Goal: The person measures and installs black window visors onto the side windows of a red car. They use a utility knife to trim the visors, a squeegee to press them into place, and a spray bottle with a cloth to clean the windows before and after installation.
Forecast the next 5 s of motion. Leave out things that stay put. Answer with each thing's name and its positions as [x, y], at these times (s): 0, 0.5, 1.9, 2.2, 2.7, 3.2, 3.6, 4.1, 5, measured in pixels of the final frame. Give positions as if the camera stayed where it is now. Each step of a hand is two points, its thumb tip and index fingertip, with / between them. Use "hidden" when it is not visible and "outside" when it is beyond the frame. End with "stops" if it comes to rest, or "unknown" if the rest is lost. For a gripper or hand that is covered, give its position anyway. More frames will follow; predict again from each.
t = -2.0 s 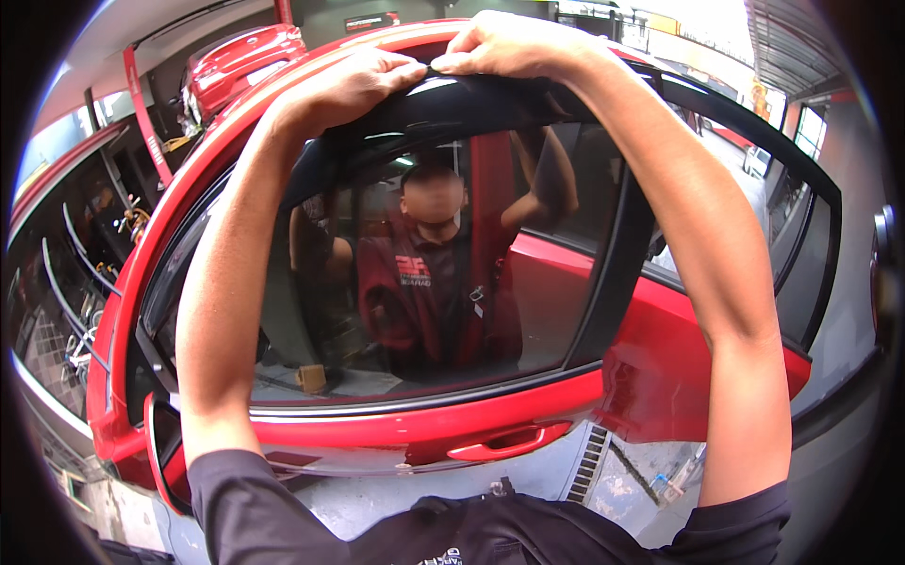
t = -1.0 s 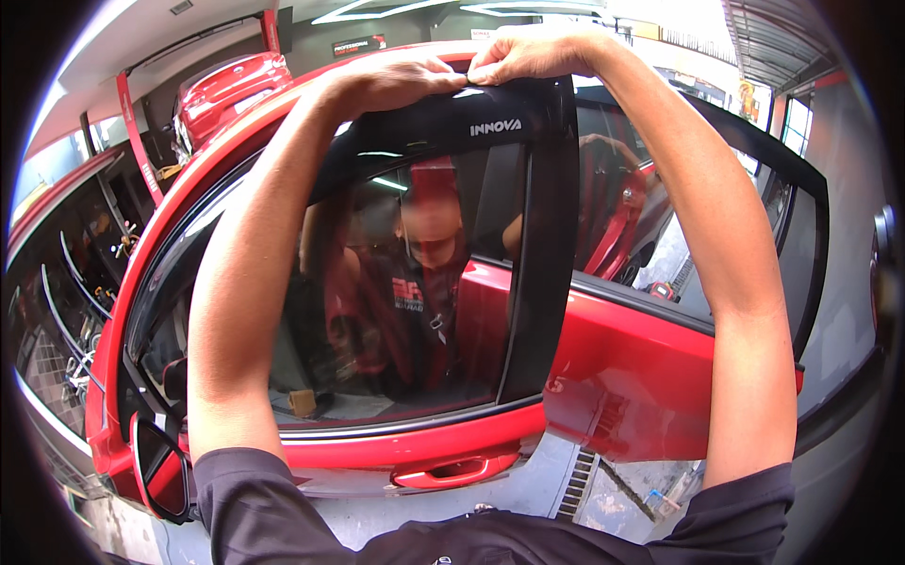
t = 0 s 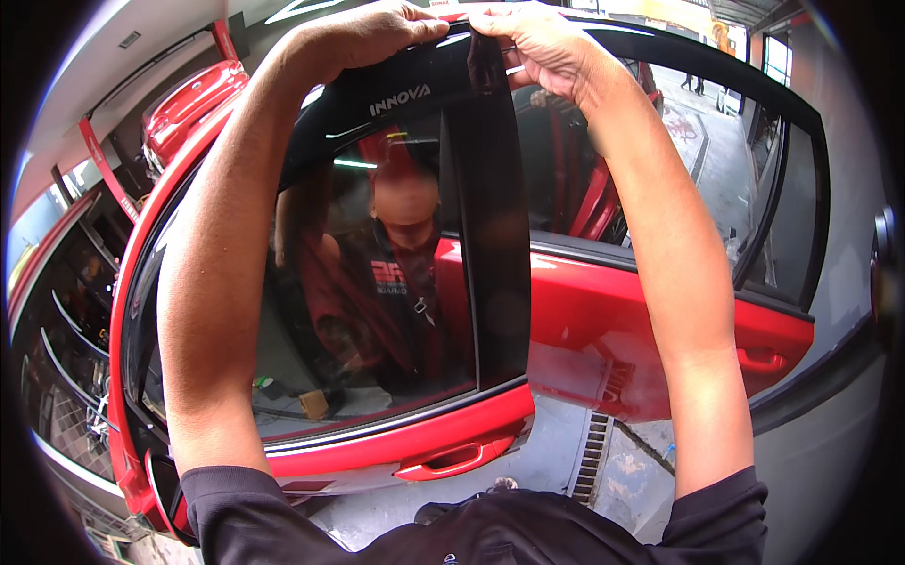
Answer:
red front car door: [353, 353] [353, 353] [362, 354] [360, 347] [316, 361] [277, 404] [264, 412] [264, 398] [327, 375]
left hand: [451, 30]/[448, 43] [487, 25]/[487, 37] [443, 26]/[455, 19] [459, 26]/[462, 22] [401, 26]/[394, 43] [369, 1]/[368, 25] outside/[373, 29] [343, 23]/[333, 51] [346, 36]/[349, 54]
right hand: [464, 22]/[454, 32] [484, 81]/[475, 100] [468, 17]/[457, 35] [493, 18]/[468, 29] [433, 11]/[429, 36] [388, 34]/[382, 22] [389, 48]/[391, 20] [424, 4]/[393, 4] outside

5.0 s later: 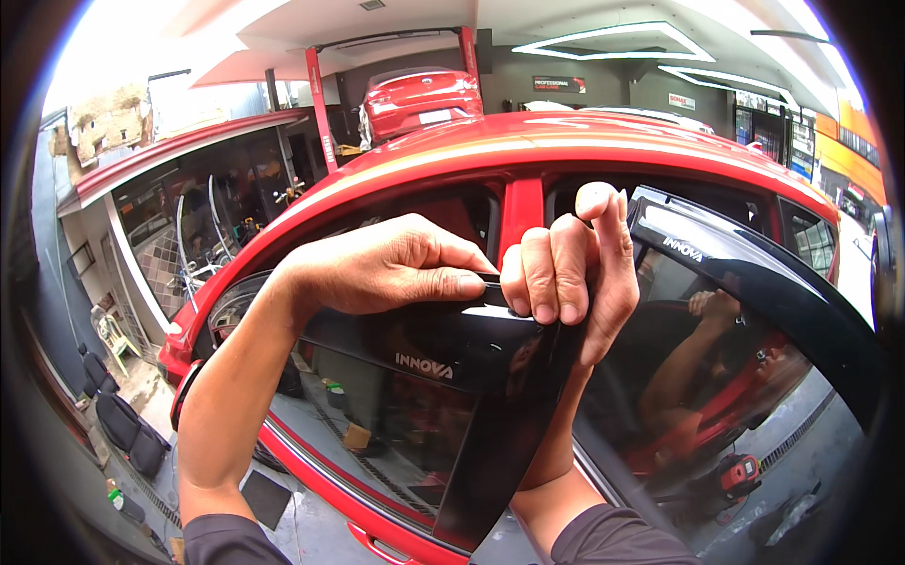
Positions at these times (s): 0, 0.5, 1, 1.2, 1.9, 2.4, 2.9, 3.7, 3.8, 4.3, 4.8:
red front car door: [375, 452] [368, 451] [372, 464] [372, 455] [359, 453] [353, 456] [364, 448] [362, 451] [363, 453] [381, 430] [382, 391]
left hand: [480, 295]/[490, 295] [503, 296]/[508, 295] [500, 296]/[500, 299] [488, 293]/[490, 299] [479, 289]/[479, 293] [503, 295]/[463, 314] [350, 274]/[371, 265] [334, 281]/[357, 255] [326, 304]/[333, 257] [305, 451]/[299, 420] [324, 448]/[320, 427]
right hand: [634, 204]/[594, 212] [631, 204]/[603, 216] [630, 221]/[602, 228] [623, 247]/[604, 261] [607, 202]/[561, 219] [575, 365]/[588, 355] [622, 218]/[603, 235] [674, 278]/[622, 212] [671, 364]/[659, 292] [456, 520]/[496, 524] [483, 429]/[522, 414]

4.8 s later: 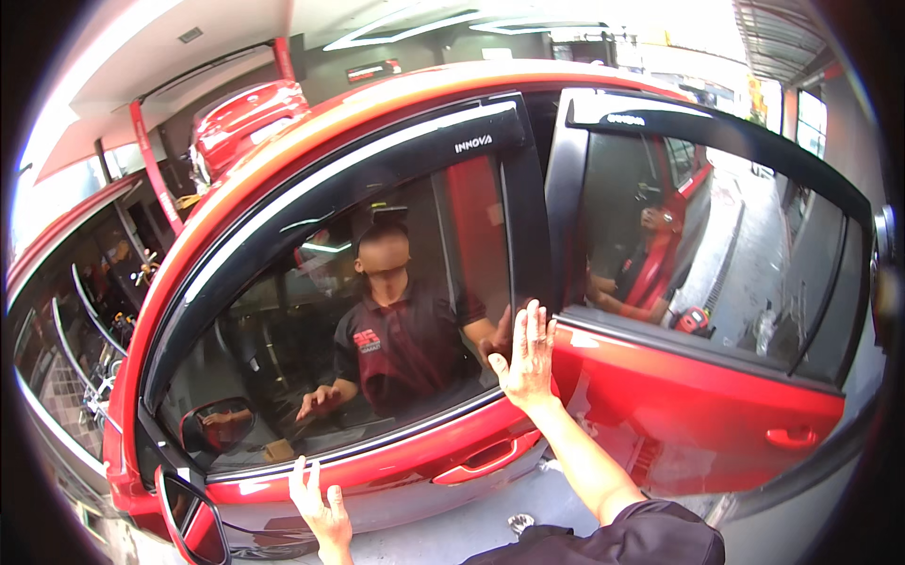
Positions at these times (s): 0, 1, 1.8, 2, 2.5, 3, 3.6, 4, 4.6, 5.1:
red front car door: [353, 388] [328, 397] [328, 397] [328, 397] [328, 397] [328, 397] [328, 397] [328, 397] hidden hidden
left hand: [337, 485]/[316, 465] [172, 422]/[175, 400] [158, 437]/[159, 412] [164, 426]/[168, 402] [410, 451]/[427, 446] [539, 532]/[535, 530] [671, 521]/[666, 517] [751, 502]/[743, 503] [772, 430]/[762, 435] [761, 418]/[751, 406]
right hand: [491, 355]/[524, 313] [472, 135]/[462, 132] [464, 140]/[445, 141] [469, 143]/[455, 144] [525, 445]/[526, 448] outside outside [798, 471]/[794, 472] [784, 429]/[781, 437] [760, 425]/[758, 439]

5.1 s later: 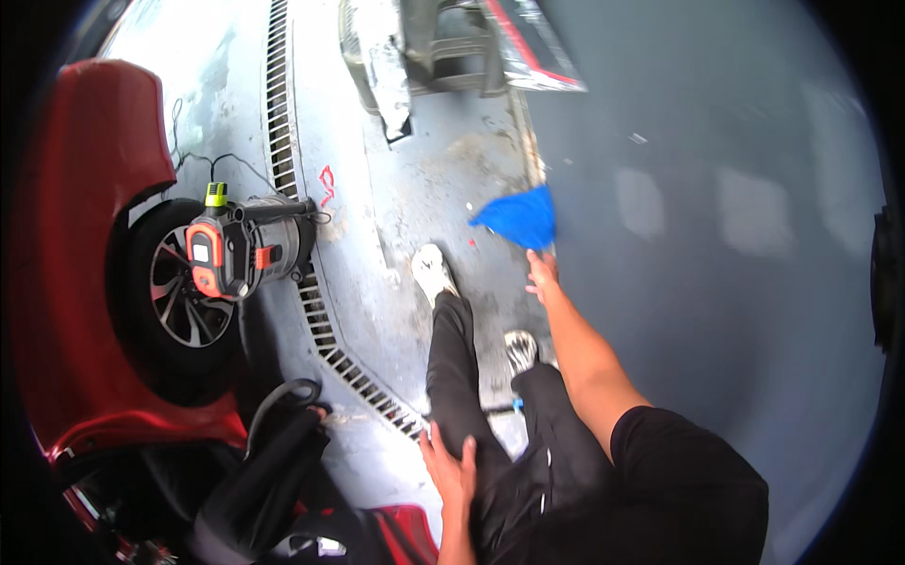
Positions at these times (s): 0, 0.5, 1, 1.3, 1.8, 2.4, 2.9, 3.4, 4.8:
blue microfiber cloth: [520, 218] [521, 222] [190, 260] [133, 76] hidden hidden hidden hidden [50, 313]
clear spray bottle with white label: hidden hidden hidden [143, 156] hidden hidden hidden hidden [36, 349]
left hand: [467, 444]/[427, 427] [396, 379]/[354, 362] [226, 266]/[240, 253] [148, 91]/[167, 92] unknown
right hand: [527, 249]/[547, 253] [503, 222]/[541, 213] [208, 275]/[206, 222] [140, 40]/[144, 25] unknown

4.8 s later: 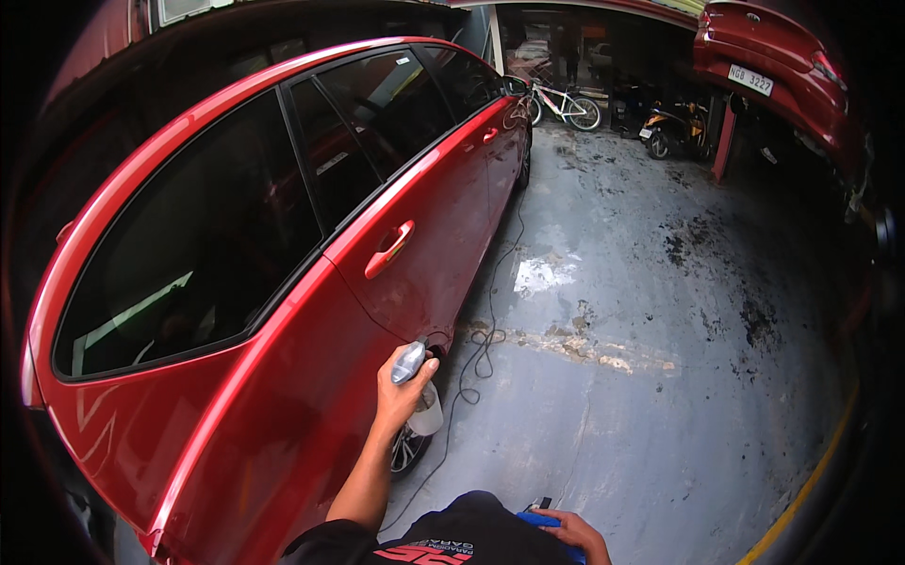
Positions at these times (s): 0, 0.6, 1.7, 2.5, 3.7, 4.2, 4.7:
blue microfiber cloth: [546, 528] [566, 277] [489, 96] [430, 44] [444, 59] [440, 55] [480, 64]
clear spray bottle with white label: [420, 395] [449, 154] [424, 63] [431, 71] [435, 65] [431, 56] [460, 56]
left hand: [434, 362]/[425, 355] [447, 125]/[441, 132] [430, 45]/[420, 49] [430, 49]/[421, 54] [435, 42]/[428, 46] [432, 36]/[425, 39] [463, 44]/[457, 47]
right hand: [539, 527]/[535, 509] [558, 268]/[556, 261] [487, 94]/[480, 90] [418, 55]/[414, 52] [434, 59]/[429, 52] [426, 50]/[423, 45] [469, 61]/[467, 55]

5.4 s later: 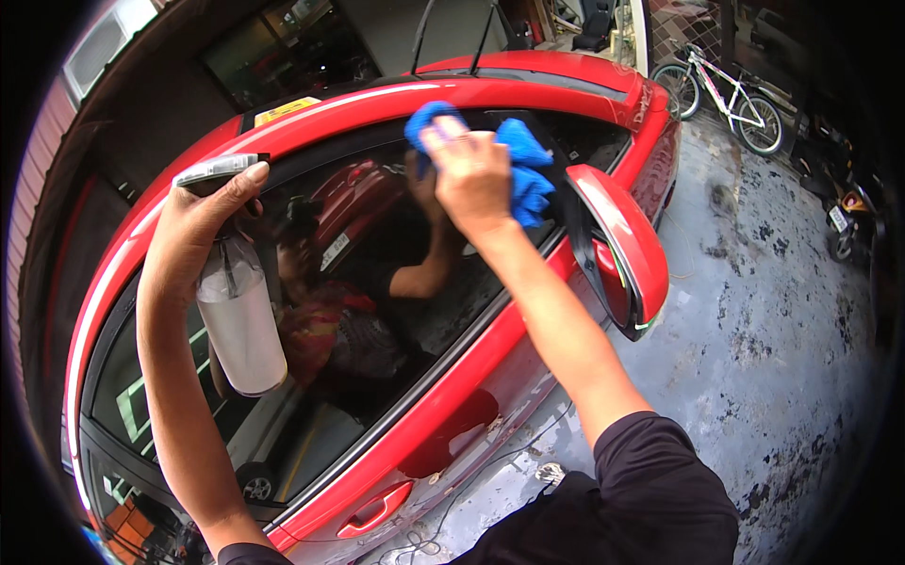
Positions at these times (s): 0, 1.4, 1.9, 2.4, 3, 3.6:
blue microfiber cloth: [502, 162] [149, 324] [113, 398] [110, 441] [108, 490] [107, 506]
clear spray bottle with white label: [238, 290] outside outside [126, 503] [129, 536] outside
left hand: [263, 164]/[258, 184] outside/[158, 560] [134, 563]/[138, 559] [87, 471]/[91, 469] [94, 513]/[97, 510] unknown
right hand: [429, 157]/[417, 133] [117, 355]/[101, 349] [98, 427]/[86, 420] [96, 456]/[88, 450] [104, 503]/[98, 499] [101, 506]/[94, 504]

